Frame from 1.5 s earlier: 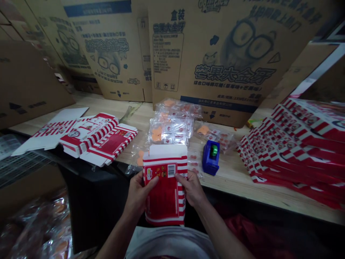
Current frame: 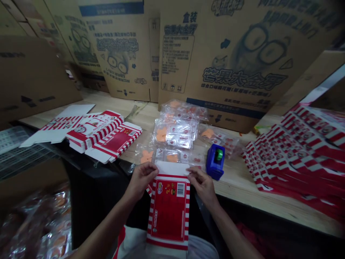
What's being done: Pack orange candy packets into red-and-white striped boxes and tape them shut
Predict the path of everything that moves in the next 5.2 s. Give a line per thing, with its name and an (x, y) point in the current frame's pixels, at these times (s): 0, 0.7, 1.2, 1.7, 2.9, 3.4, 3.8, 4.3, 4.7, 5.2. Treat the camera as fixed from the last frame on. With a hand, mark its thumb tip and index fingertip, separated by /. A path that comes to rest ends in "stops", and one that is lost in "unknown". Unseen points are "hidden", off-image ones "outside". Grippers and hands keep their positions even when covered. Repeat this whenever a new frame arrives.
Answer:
red-and-white striped box: (169, 209) (170, 213) (171, 216) (170, 215) (170, 211) (172, 211) (167, 199) (150, 215) (158, 217) (153, 180)
right hand: (188, 174)/(187, 169) (181, 182)/(176, 181) (184, 179)/(184, 180) (185, 187)/(184, 186) (225, 166)/(226, 167) (229, 170)/(225, 171) unknown

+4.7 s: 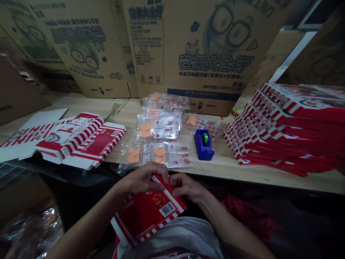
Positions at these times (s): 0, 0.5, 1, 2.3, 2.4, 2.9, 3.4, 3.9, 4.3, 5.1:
red-and-white striped box: (148, 210) (139, 177) (147, 207) (138, 188) (139, 189) (143, 186) (147, 185) (154, 179) (155, 173) (166, 208)
clear packet of orange candy: (171, 155) (171, 155) (171, 155) (179, 167) (182, 168) (187, 164) (182, 155) (181, 150) (166, 151) hidden
left hand: (166, 188)/(170, 188) (111, 171)/(102, 160) (143, 214)/(148, 188) (140, 202)/(141, 172) (142, 202)/(143, 171) (151, 197)/(150, 169) (154, 195)/(149, 167) (162, 191)/(151, 163) (169, 185)/(139, 163) (156, 180)/(152, 183)
right hand: (171, 195)/(171, 191) (163, 179)/(160, 170) (157, 178)/(157, 179) (176, 155)/(160, 148) (176, 153)/(160, 148) (166, 163)/(159, 166) (197, 141)/(197, 133) (188, 140)/(182, 135) (172, 169)/(185, 147) (175, 175)/(178, 181)

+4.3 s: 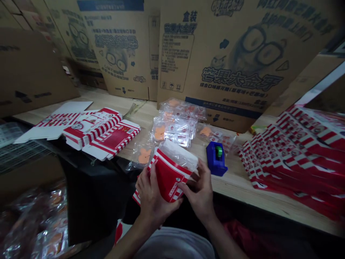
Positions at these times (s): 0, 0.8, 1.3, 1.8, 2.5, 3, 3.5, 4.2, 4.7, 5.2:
red-and-white striped box: (166, 177) (169, 214) (165, 216) (164, 218) (170, 214) (181, 211) (181, 209) (186, 220) (180, 217) (163, 196)
left hand: (177, 192)/(152, 164) (165, 185)/(160, 187) (161, 186)/(163, 181) (160, 184)/(161, 184) (169, 186)/(170, 182) (171, 182)/(169, 186) (171, 182)/(168, 180) (179, 186)/(176, 181) (178, 188)/(177, 184) (152, 177)/(150, 172)
right hand: (184, 177)/(200, 157) (184, 184)/(186, 190) (182, 184)/(181, 185) (179, 183)/(179, 182) (184, 185)/(183, 186) (225, 162)/(224, 164) (224, 171)/(220, 173) (186, 187)/(193, 188) (180, 194)/(186, 188) (185, 192)/(173, 183)

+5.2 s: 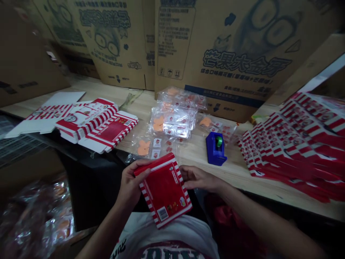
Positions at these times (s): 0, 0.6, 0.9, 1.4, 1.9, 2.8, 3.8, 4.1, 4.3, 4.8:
red-and-white striped box: (163, 190) (152, 191) (159, 190) (151, 189) stops
red-and-white striped box: (113, 132) (113, 132) (113, 132) (117, 129) (128, 138) (165, 171) (172, 192) (171, 197) (171, 199) (171, 202)
left hand: (152, 169)/(149, 164) (133, 183)/(131, 180) (129, 168)/(123, 159) (126, 137)/(115, 120) unknown
right hand: (185, 183)/(173, 175) (170, 185)/(167, 184) (176, 182)/(174, 177) (170, 182)/(167, 178) (165, 177)/(162, 177) (178, 161)/(176, 159) (187, 165)/(184, 160) (187, 165)/(184, 157) (186, 167)/(182, 162) (185, 171)/(183, 172)

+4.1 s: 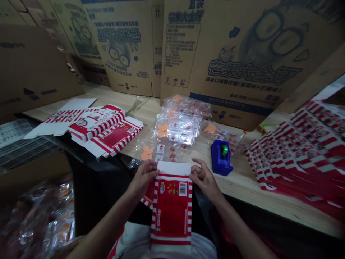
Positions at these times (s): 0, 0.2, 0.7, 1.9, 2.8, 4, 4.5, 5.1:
red-and-white striped box: (172, 207) (173, 209) (173, 212) (178, 206) (177, 208) (164, 196) (152, 212) (135, 205)
clear packet of orange candy: (158, 153) (158, 153) (158, 153) (158, 153) (158, 153) (158, 153) (158, 153) (149, 158)
left hand: (162, 170)/(160, 167) (163, 172)/(164, 167) (165, 176)/(165, 179) (170, 175)/(173, 175) (172, 175)/(172, 176) (149, 175)/(149, 172) (146, 236)/(158, 189) (131, 224)/(133, 186)
right hand: (190, 174)/(188, 164) (189, 176)/(185, 170) (188, 180)/(186, 180) (234, 163)/(232, 163) (226, 173)/(225, 178) (185, 172)/(178, 175) (162, 191)/(166, 193) (151, 155)/(151, 152)

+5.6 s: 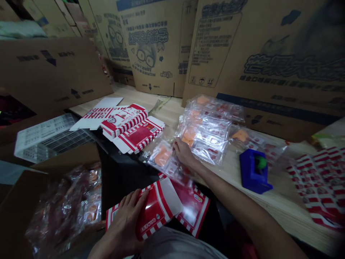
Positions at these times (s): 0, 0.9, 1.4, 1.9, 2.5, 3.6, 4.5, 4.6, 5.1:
red-and-white striped box: (146, 212) (162, 200) (166, 204) (168, 199) (183, 188) (193, 224) (193, 227) (193, 228) (198, 227)
clear packet of orange candy: (171, 163) (224, 212) (226, 215) (210, 192) (206, 169) (198, 186) hidden hidden hidden
left hand: (140, 229)/(148, 190) (160, 216)/(170, 184) (163, 219)/(176, 189) (169, 215)/(177, 183) (188, 206)/(177, 172) (189, 202)/(185, 185) (188, 192)/(190, 189) (188, 190)/(190, 191) (192, 188)/(192, 184)
right hand: (175, 144)/(173, 146) (214, 180)/(196, 170) (208, 191)/(192, 192) (216, 169)/(213, 165) (210, 192)/(206, 174) (208, 196)/(209, 187) (208, 194)/(206, 194) (208, 195)/(205, 194) (209, 189)/(210, 189)

